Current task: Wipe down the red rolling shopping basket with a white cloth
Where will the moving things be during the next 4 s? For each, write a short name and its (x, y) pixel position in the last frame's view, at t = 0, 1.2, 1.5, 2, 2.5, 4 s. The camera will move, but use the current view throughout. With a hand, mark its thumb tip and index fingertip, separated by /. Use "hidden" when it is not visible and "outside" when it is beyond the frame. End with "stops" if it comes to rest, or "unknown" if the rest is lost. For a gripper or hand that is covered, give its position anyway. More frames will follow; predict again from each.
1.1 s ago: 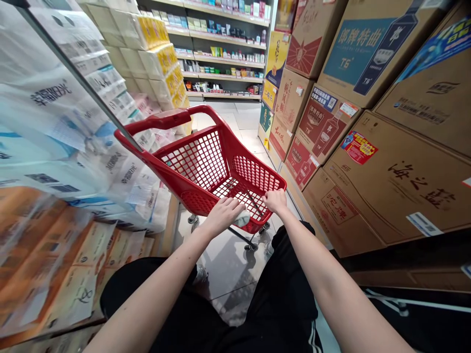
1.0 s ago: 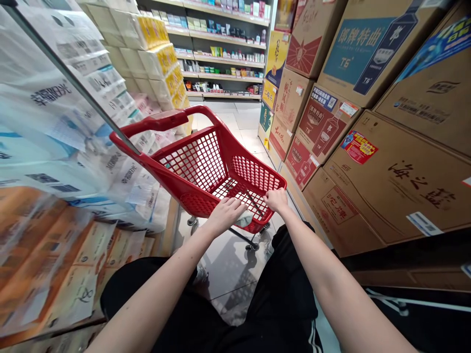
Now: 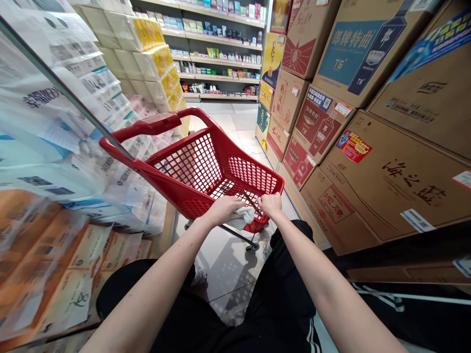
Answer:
white cloth: (244, 216) (248, 209) (248, 212) (251, 210) (252, 207) (250, 219)
left hand: (245, 216)/(245, 210) (250, 209)/(244, 208) (249, 214)/(246, 210) (252, 209)/(246, 208) (254, 205)/(246, 206) (243, 214)/(251, 209)

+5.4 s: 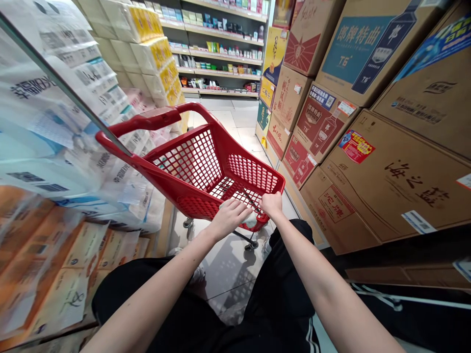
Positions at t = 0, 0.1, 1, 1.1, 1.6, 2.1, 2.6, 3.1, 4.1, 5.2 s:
white cloth: (250, 220) (254, 221) (237, 213) (237, 213) (237, 213) (241, 204) (242, 204) (242, 209) (244, 206) (219, 209)
left hand: (245, 215)/(251, 211) (250, 216)/(256, 213) (234, 210)/(241, 205) (232, 209)/(239, 204) (235, 207)/(237, 206) (244, 204)/(238, 203) (245, 205)/(238, 204) (243, 210)/(241, 207) (244, 207)/(239, 206) (213, 204)/(220, 200)

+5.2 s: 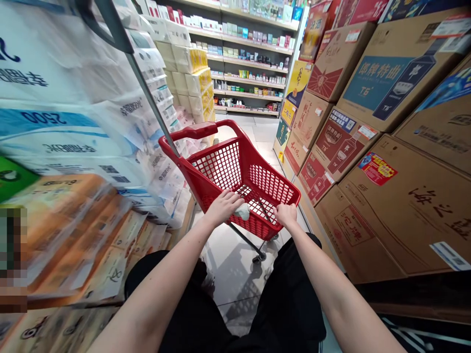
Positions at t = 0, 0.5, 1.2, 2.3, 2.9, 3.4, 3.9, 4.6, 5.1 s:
white cloth: (243, 211) (243, 213) (241, 208) (245, 210) (245, 210) (260, 224) (264, 216) (269, 212) (258, 223)
left hand: (239, 206)/(245, 203) (241, 209)/(242, 207) (238, 204)/(243, 200) (240, 208)/(248, 205) (243, 208)/(249, 206) (258, 219)/(266, 217) (263, 216)/(258, 215) (268, 212)/(261, 213) (252, 217)/(261, 214)

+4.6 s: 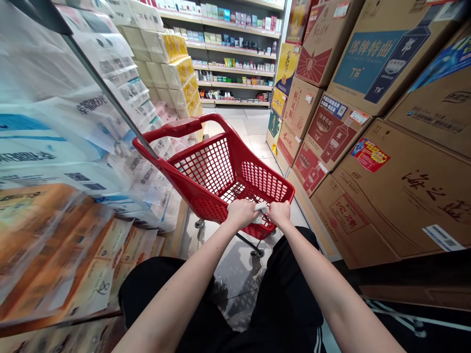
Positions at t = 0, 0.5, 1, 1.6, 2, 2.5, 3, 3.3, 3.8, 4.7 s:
white cloth: (261, 210) (249, 222) (244, 207) (250, 213) (253, 207) (254, 206) (254, 207) (247, 211) (249, 213) (234, 209)
left hand: (259, 210)/(251, 211) (241, 218)/(251, 213) (244, 208)/(243, 205) (245, 214)/(249, 208) (251, 207)/(247, 206) (254, 205)/(247, 207) (253, 207)/(249, 206) (242, 211)/(247, 206) (245, 209)/(247, 208) (230, 204)/(234, 202)

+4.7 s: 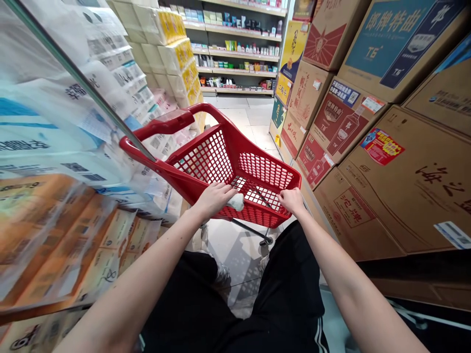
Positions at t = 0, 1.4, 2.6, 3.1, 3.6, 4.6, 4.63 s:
white cloth: (236, 201) (251, 203) (248, 201) (230, 196) (239, 199) stops
left hand: (232, 197)/(236, 194) (245, 197)/(247, 197) (243, 199)/(250, 192) (223, 196)/(233, 188) (232, 198)/(239, 189) stops
right hand: (279, 194)/(282, 199) (273, 190)/(273, 201) stops

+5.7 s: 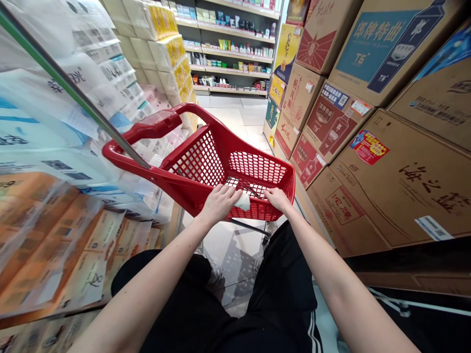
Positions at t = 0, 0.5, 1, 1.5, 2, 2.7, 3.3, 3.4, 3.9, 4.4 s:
left hand: (236, 198)/(242, 192) (236, 195)/(236, 195) (229, 196)/(234, 191) (229, 196)/(231, 194) (231, 195)/(235, 190) (238, 198)/(234, 195) (240, 199)/(238, 195) (242, 197)/(236, 196) (248, 191)/(237, 196) (244, 200)/(242, 196)
right hand: (266, 190)/(265, 199) (258, 191)/(260, 200) (262, 187)/(263, 197) (260, 187)/(262, 195) (252, 183)/(255, 193) (252, 186)/(257, 192) (254, 187)/(258, 192) (253, 187)/(259, 192) stops

